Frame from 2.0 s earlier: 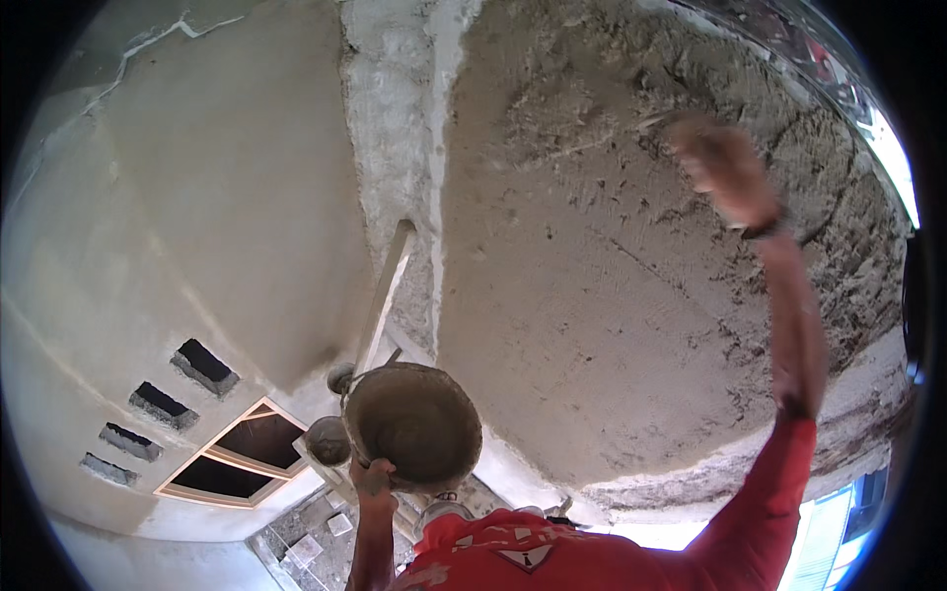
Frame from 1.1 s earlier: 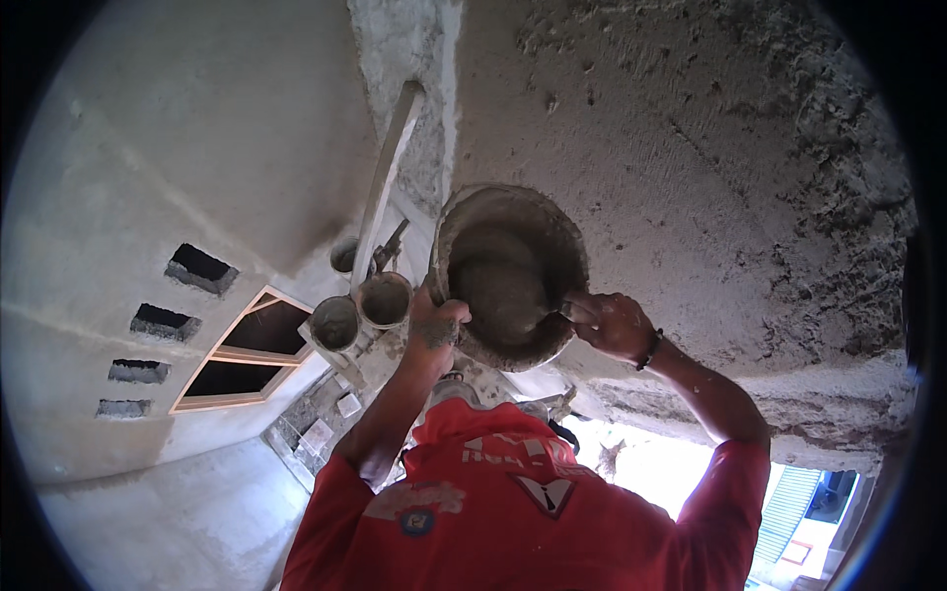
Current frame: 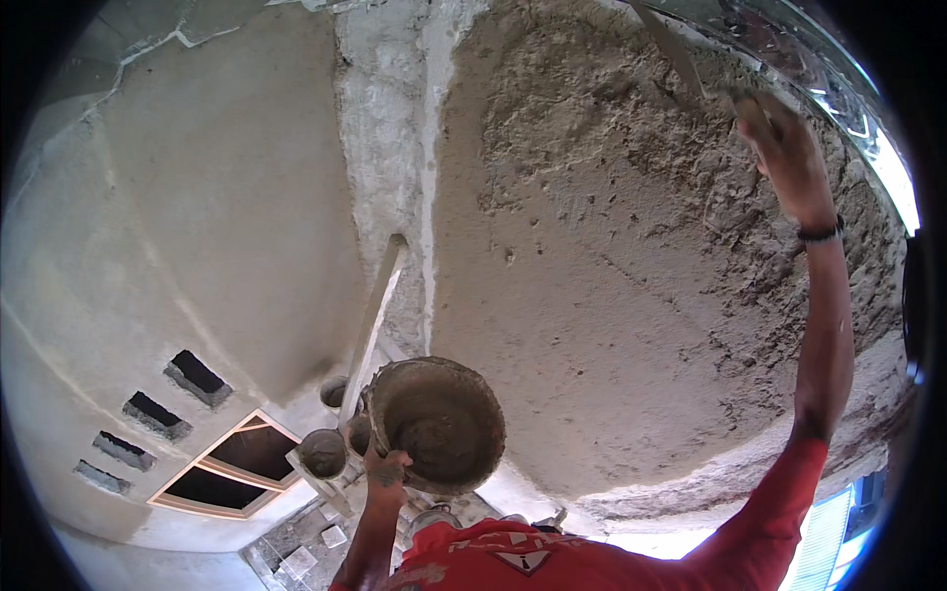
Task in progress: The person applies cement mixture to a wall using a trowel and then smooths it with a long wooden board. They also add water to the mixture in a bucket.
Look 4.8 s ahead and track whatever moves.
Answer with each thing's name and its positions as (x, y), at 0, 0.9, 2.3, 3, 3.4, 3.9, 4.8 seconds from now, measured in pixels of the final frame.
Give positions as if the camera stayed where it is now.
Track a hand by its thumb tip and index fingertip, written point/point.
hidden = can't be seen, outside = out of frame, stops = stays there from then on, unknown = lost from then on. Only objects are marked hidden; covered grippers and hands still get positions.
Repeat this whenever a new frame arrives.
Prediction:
mortar-covered bucket: (435, 426) (472, 392) (447, 402) (462, 378) (423, 382) (366, 397) (484, 388)
wooden-handled trowel: (690, 77) (490, 413) (516, 337) (490, 396) (444, 341) (478, 125) (502, 416)
left hand: (406, 454)/(399, 433) (436, 417)/(431, 393) (412, 426)/(408, 404) (424, 408)/(420, 381) (384, 414)/(379, 387) (344, 442)/(335, 410) (445, 409)/(445, 379)
right hand: (744, 121)/(738, 102) (537, 424)/(523, 408) (613, 289)/(599, 280) (544, 407)/(531, 385) (516, 351)/(502, 324) (513, 107)/(515, 107) (534, 426)/(522, 409)

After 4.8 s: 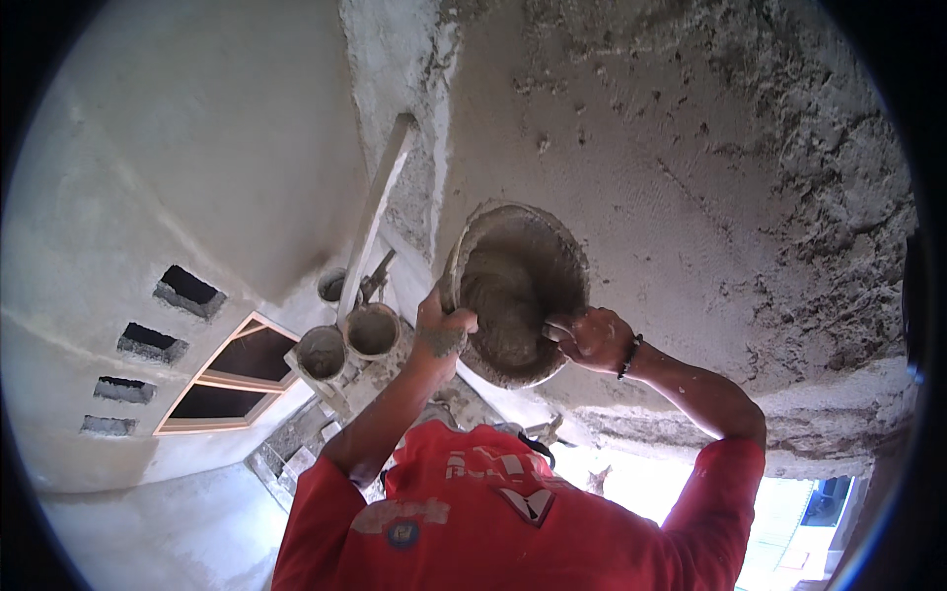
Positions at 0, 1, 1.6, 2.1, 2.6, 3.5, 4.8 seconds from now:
mortar-covered bucket: (518, 294) (456, 315) (455, 337) (573, 341) (565, 329) (534, 352) (571, 327)
wooden-handled trowel: (530, 325) (520, 316) (726, 191) (575, 360) (586, 334) (862, 109) (608, 332)
left hand: (472, 317)/(471, 281) (413, 358)/(400, 328) (419, 380)/(409, 347) (525, 361)/(525, 321) (512, 361)/(502, 315) (491, 385)/(482, 354) (515, 355)/(512, 309)
right hand: (564, 341)/(553, 320) (619, 330)/(610, 297) (755, 221)/(743, 202) (614, 370)/(609, 360) (635, 361)/(637, 334) (883, 177)/(878, 154) (664, 357)/(664, 338)

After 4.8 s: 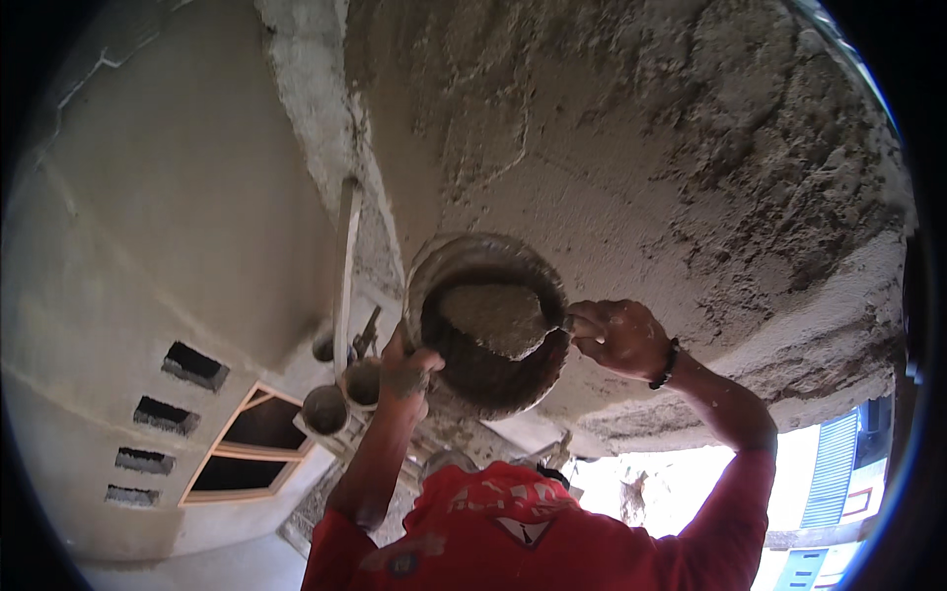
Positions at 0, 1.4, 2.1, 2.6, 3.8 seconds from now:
mortar-covered bucket: (487, 325) (542, 341) (498, 321) (446, 331) (567, 329)
wooden-handled trowel: (518, 321) (548, 358) (538, 287) outside (555, 346)
left hand: (437, 358)/(432, 320) (492, 359)/(496, 316) (439, 352)/(435, 314) (402, 377)/(389, 339) (512, 351)/(518, 308)
right hand: (584, 331)/(578, 313) (591, 369)/(587, 357) (609, 302)/(606, 280) (682, 24)/(663, 18) (598, 371)/(593, 358)

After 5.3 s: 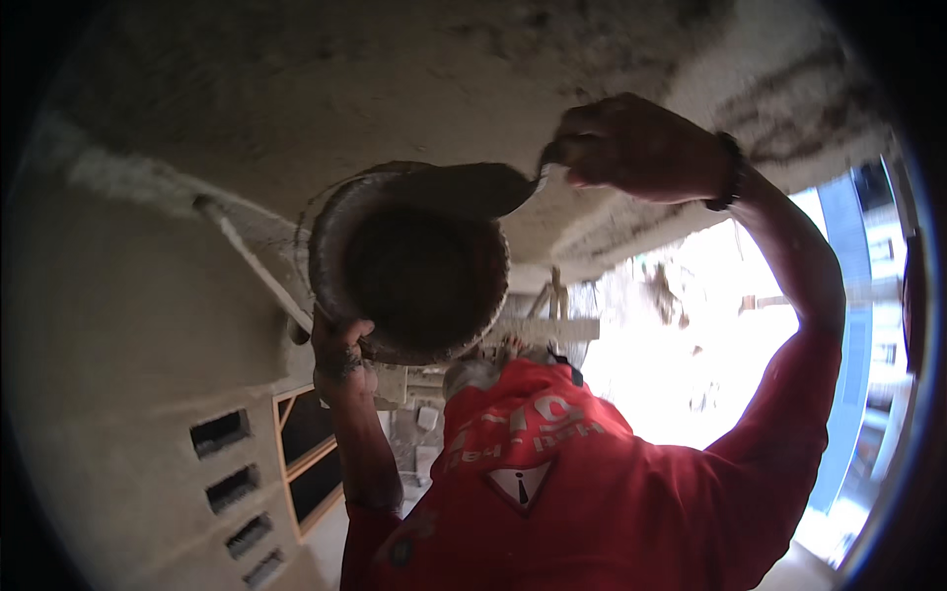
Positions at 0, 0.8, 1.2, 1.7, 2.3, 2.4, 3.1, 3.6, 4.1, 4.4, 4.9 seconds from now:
mortar-covered bucket: (410, 266) (418, 294) (423, 293) (399, 285) (336, 348) (334, 346) (389, 287) (424, 276) (305, 295) (286, 327) (313, 315)
wooden-handled trowel: (496, 188) (461, 295) (444, 298) (421, 293) (188, 397) (193, 416) (455, 246) (467, 294) (303, 244) (48, 448) hidden
left hand: (361, 324)/(344, 299) (361, 333)/(359, 290) (371, 334)/(371, 292) (348, 347)/(336, 301) (302, 387)/(274, 349) (302, 388)/(274, 351) (344, 357)/(316, 298) (374, 338)/(353, 282) (283, 371)/(255, 321) (272, 396)/(240, 355) (300, 378)/(269, 336)
right hand: (572, 183)/(557, 158) (484, 311)/(482, 291) (496, 308)/(496, 291) (490, 317)/(486, 299) (409, 389)/(286, 255) (413, 412)/(283, 259) (534, 248)/(543, 230) (503, 302)/(498, 287) (416, 237)/(405, 213) unknown

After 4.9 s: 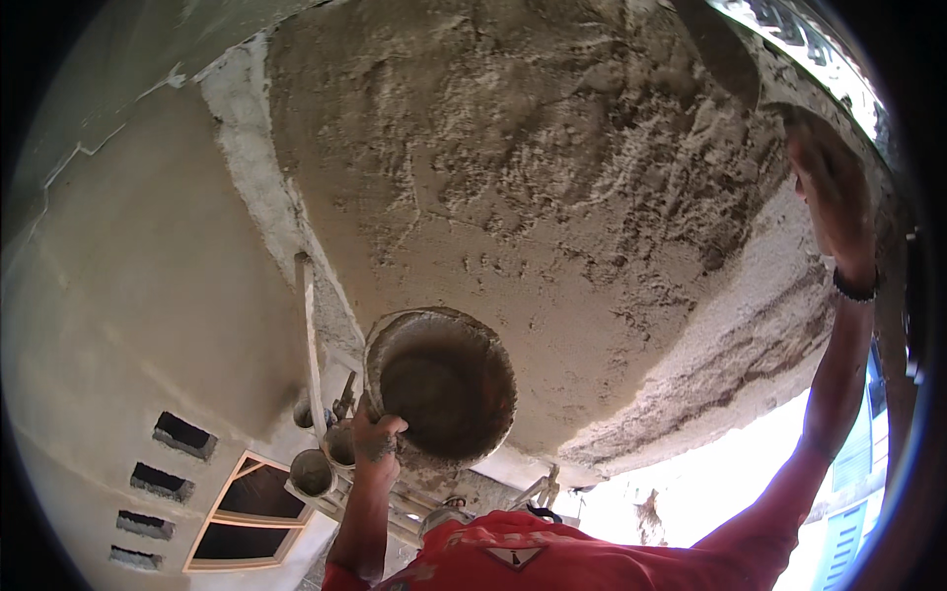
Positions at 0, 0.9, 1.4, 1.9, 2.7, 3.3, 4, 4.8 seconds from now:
mortar-covered bucket: (441, 387) (564, 396) (540, 383) (478, 370) (563, 414) (576, 411) (544, 388) (532, 399)
wooden-handled trowel: (740, 77) (573, 436) (555, 393) (517, 416) (612, 405) (574, 456) (622, 385) (646, 368)
left hand: (406, 422)/(394, 384) (522, 417)/(523, 367) (491, 409)/(492, 372) (431, 427)/(421, 400) (523, 431)/(517, 390) (535, 437)/(534, 385) (501, 415)/(498, 381) (493, 430)/(486, 392)
right hand: (790, 147)/(782, 122) (589, 446)/(590, 441) (604, 420)/(605, 407) (617, 404)/(611, 384) (634, 428)/(628, 416) (586, 465)/(585, 453) (692, 428)/(689, 388) (700, 394)/(698, 374)

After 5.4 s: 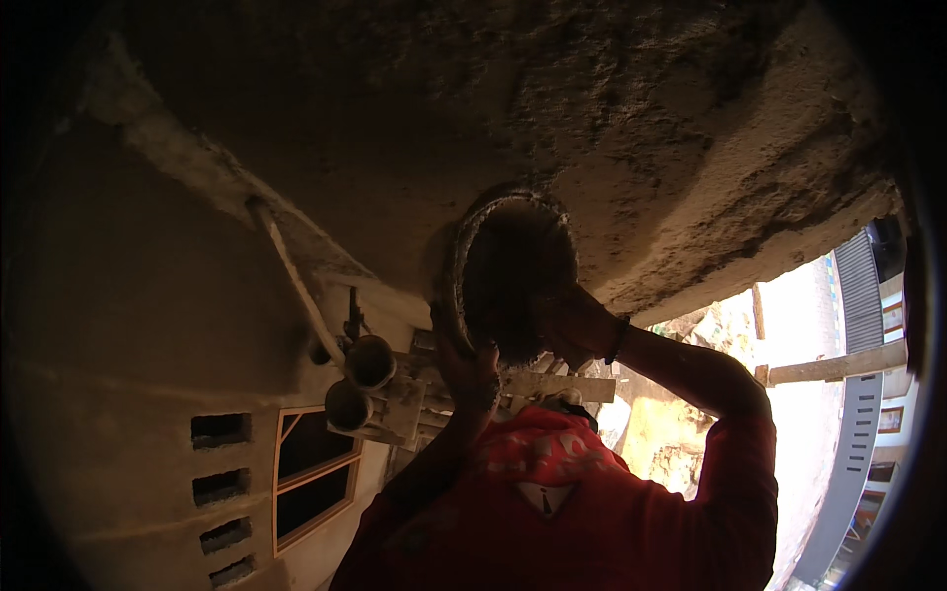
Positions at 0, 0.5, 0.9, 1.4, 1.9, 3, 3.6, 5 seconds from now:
mortar-covered bucket: (509, 276) (468, 274) (481, 280) (536, 284) (550, 260) (582, 277) (503, 274) (489, 255)
wooden-handled trowel: (530, 303) (517, 267) (509, 281) (571, 307) (568, 267) (826, 112) (566, 265) (526, 244)
left hand: (487, 342)/(441, 303) (429, 329)/(411, 296) (437, 331)/(418, 286) (495, 329)/(472, 264) (491, 321)/(474, 268) (525, 325)/(508, 280) (477, 331)/(452, 297) (453, 315)/(413, 271)
right hand: (538, 313)/(528, 309) (546, 297)/(530, 290) (556, 311)/(547, 277) (589, 318)/(582, 306) (625, 305)/(620, 285) (846, 234)/(843, 200) (584, 280)/(571, 259) (541, 264)/(538, 238)

